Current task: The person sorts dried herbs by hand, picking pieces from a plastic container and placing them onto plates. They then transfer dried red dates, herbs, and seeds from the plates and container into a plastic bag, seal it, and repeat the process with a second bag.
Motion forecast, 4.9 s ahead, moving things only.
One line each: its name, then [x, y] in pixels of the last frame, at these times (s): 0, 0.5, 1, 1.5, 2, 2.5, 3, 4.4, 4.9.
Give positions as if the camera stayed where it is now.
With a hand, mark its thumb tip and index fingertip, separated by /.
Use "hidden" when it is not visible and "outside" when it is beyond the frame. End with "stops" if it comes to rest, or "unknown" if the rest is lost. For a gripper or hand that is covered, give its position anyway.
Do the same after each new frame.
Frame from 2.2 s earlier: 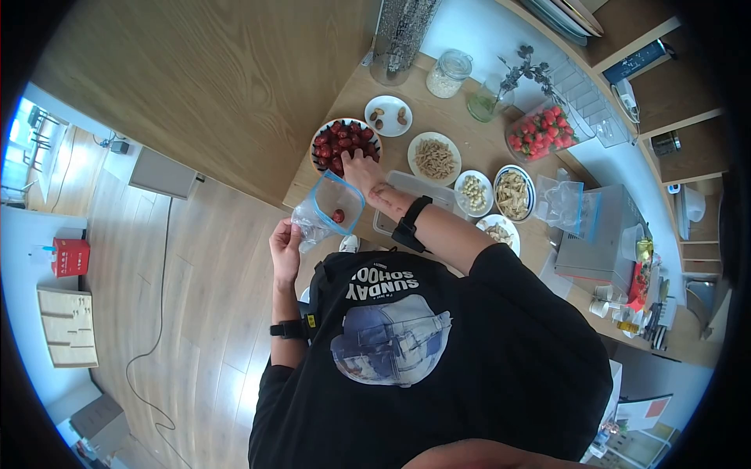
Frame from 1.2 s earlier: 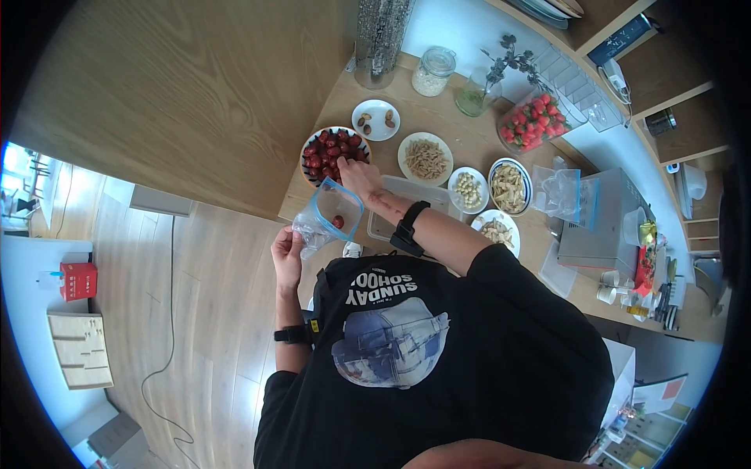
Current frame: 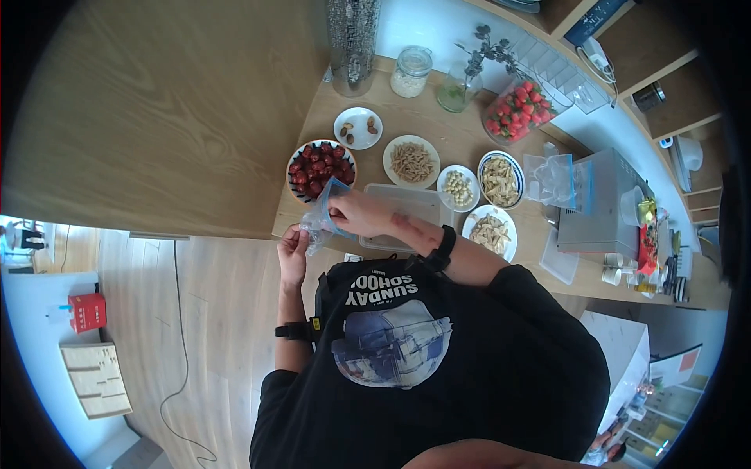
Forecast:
clear zip bag with blue seal: [325, 215] [329, 225] [324, 234] [326, 234] [327, 229] [323, 225] [333, 217] [324, 230] [323, 236]
handful of red dates: hidden hidden hidden hidden [340, 174] [337, 212] hidden hidden hidden
brown dried fruit pieces: [372, 124] [372, 124] [372, 124] [372, 124] [372, 124] [372, 124] [372, 124] [368, 131] [321, 227]
left hand: [305, 230]/[310, 227] [310, 236]/[312, 233] [300, 250]/[303, 248] [301, 251]/[304, 248] [301, 245]/[304, 241] [304, 237]/[308, 232] [309, 233]/[314, 224] [305, 233]/[308, 248] [309, 227]/[314, 241]
right hand: [331, 220]/[331, 214] [339, 206]/[338, 204] [338, 191]/[342, 168] [339, 192]/[347, 165] [339, 192]/[342, 177] [336, 218]/[336, 202] [354, 204]/[358, 190] [365, 137]/[367, 128] [324, 230]/[322, 222]

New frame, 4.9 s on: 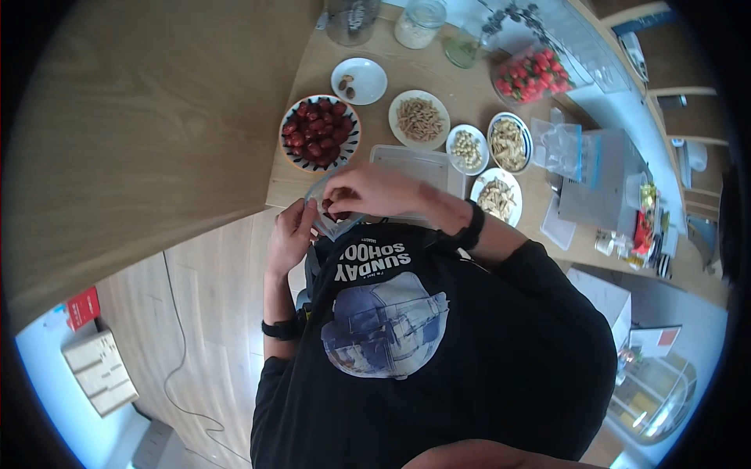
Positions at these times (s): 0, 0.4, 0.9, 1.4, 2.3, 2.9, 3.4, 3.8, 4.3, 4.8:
clear zip bag with blue seal: [331, 211] [344, 212] [428, 195] [424, 200] [423, 198] [425, 195] [420, 195] [428, 197] stops
pinch of thin dried root sticks: hidden hidden hidden hidden [415, 110] [433, 114] [409, 187] hidden hidden hidden
left hand: [314, 202]/[319, 216] [313, 206]/[321, 224] [402, 190]/[399, 208] [404, 207]/[398, 216] [404, 205]/[396, 213] [408, 195]/[401, 208] [407, 192]/[402, 208] [415, 216]/[406, 212] [409, 224]/[398, 218] [412, 221]/[403, 213]
right hand: [334, 207]/[330, 197] [414, 153]/[411, 147] [467, 167]/[463, 163] [417, 132]/[424, 105] [414, 115]/[415, 105] [436, 110]/[433, 112] [414, 196]/[413, 182] [434, 131]/[432, 121] [414, 133]/[414, 114] [416, 117]/[418, 112]

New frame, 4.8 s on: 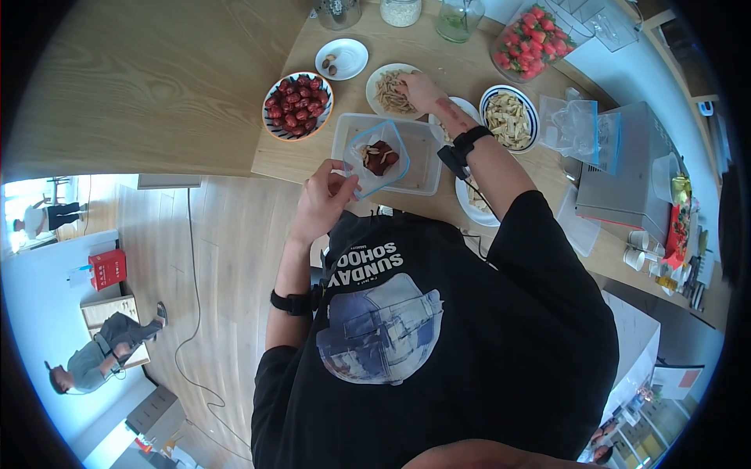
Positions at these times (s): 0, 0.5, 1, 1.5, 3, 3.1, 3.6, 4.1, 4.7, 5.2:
pinch of thin dried root sticks: [399, 87] [389, 75] [361, 160] hidden hidden hidden hidden hidden hidden hidden
handful of pale lotus seeds: hidden hidden hidden hidden hidden hidden hidden [447, 120] [470, 112] [472, 118]
left hand: [355, 180]/[349, 173] [353, 170]/[348, 163] [355, 170]/[351, 157] stops
right hand: [395, 88]/[399, 84] [389, 77]/[391, 72] [367, 166]/[361, 158] [447, 121]/[456, 106] [445, 115]/[449, 106] [445, 113]/[450, 107] [442, 107]/[450, 108] [441, 107]/[449, 109] [475, 85]/[469, 98] [475, 105]/[464, 101]

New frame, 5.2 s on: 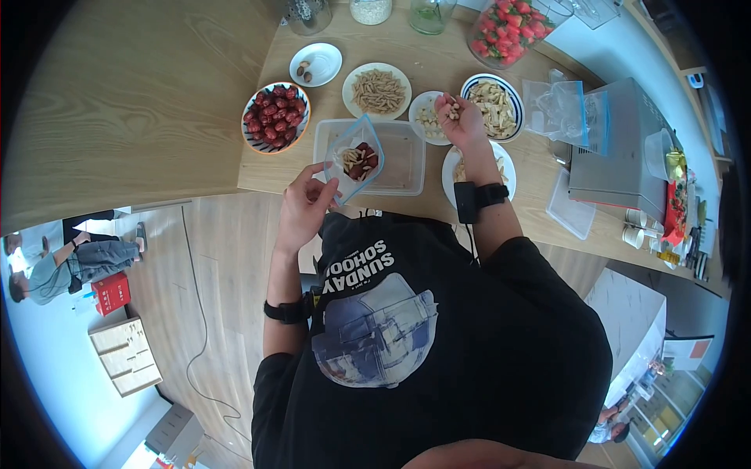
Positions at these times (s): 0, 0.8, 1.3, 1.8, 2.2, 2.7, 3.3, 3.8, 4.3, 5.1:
handful of pale lotus seeds: [453, 111] [367, 157] [356, 174] hidden hidden hidden hidden hidden hidden hidden
right hand: [455, 97]/[443, 94] [359, 134]/[348, 145] [368, 150]/[348, 147] [425, 115]/[435, 102] [421, 111]/[428, 98] [422, 107]/[427, 100] [423, 105]/[430, 101] [424, 106]/[429, 101] [421, 103]/[429, 103] [445, 83]/[443, 91]

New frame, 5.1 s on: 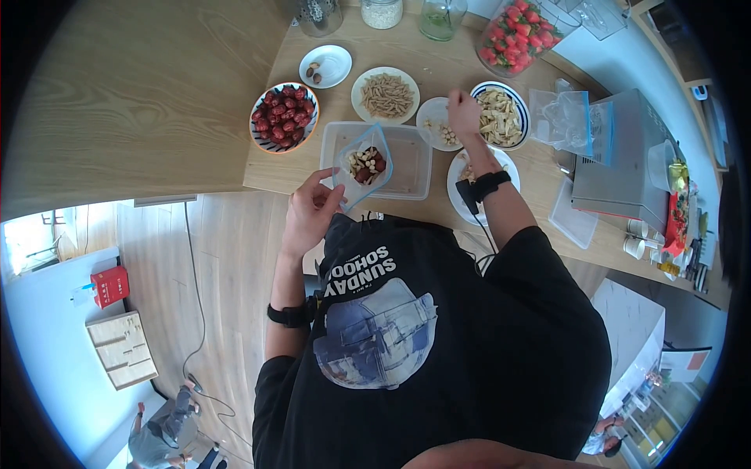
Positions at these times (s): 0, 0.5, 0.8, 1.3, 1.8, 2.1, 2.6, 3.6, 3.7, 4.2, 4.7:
handful of pale lotus seeds: [427, 118] [422, 121] [370, 166] hidden hidden hidden hidden hidden hidden hidden hidden
bunch of pale dried herb slices: hidden hidden hidden hidden hidden hidden hidden hidden hidden [485, 180] [505, 180]
left hand: [341, 189]/[338, 172] [347, 186]/[344, 169] [347, 187]/[345, 169] [342, 186]/[341, 169] [341, 182]/[341, 165] [341, 178]/[342, 162] [342, 176]/[343, 160] [339, 171]/[340, 155] [340, 170]/[341, 154] [342, 168]/[342, 152] [343, 174]/[344, 157]
right hand: [453, 89]/[451, 97] [424, 103]/[408, 107] [376, 150]/[361, 146] [442, 122]/[443, 111] [474, 183]/[489, 156] [472, 188]/[480, 169] [471, 190]/[474, 169] [487, 190]/[492, 172] [481, 191]/[488, 171] [484, 185]/[484, 175] [504, 177]/[503, 172]

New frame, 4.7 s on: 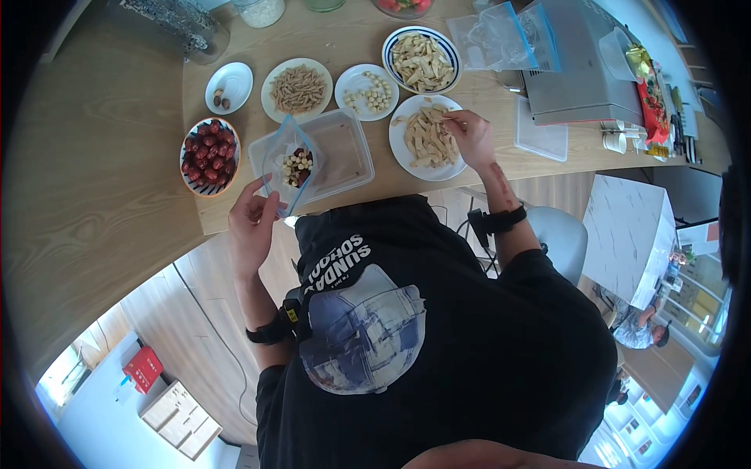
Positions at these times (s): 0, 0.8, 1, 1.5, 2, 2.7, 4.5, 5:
bunch of pale dried herb slices: [451, 125] [288, 175] [286, 182] hidden hidden hidden hidden hidden
bunch of pale dried herb slices: hidden hidden hidden hidden [433, 133] [388, 118] hidden hidden
left hand: [275, 196]/[271, 177] [289, 204]/[280, 183] [286, 206]/[277, 185] [284, 202]/[276, 181] [291, 189]/[283, 170] [294, 196]/[286, 174] unknown
right hand: [448, 122]/[445, 117] [298, 168]/[290, 162] [298, 186]/[289, 180] [416, 134]/[434, 107] [429, 137]/[435, 124] [381, 105]/[379, 98] [417, 61]/[421, 55] [410, 66]/[413, 57]

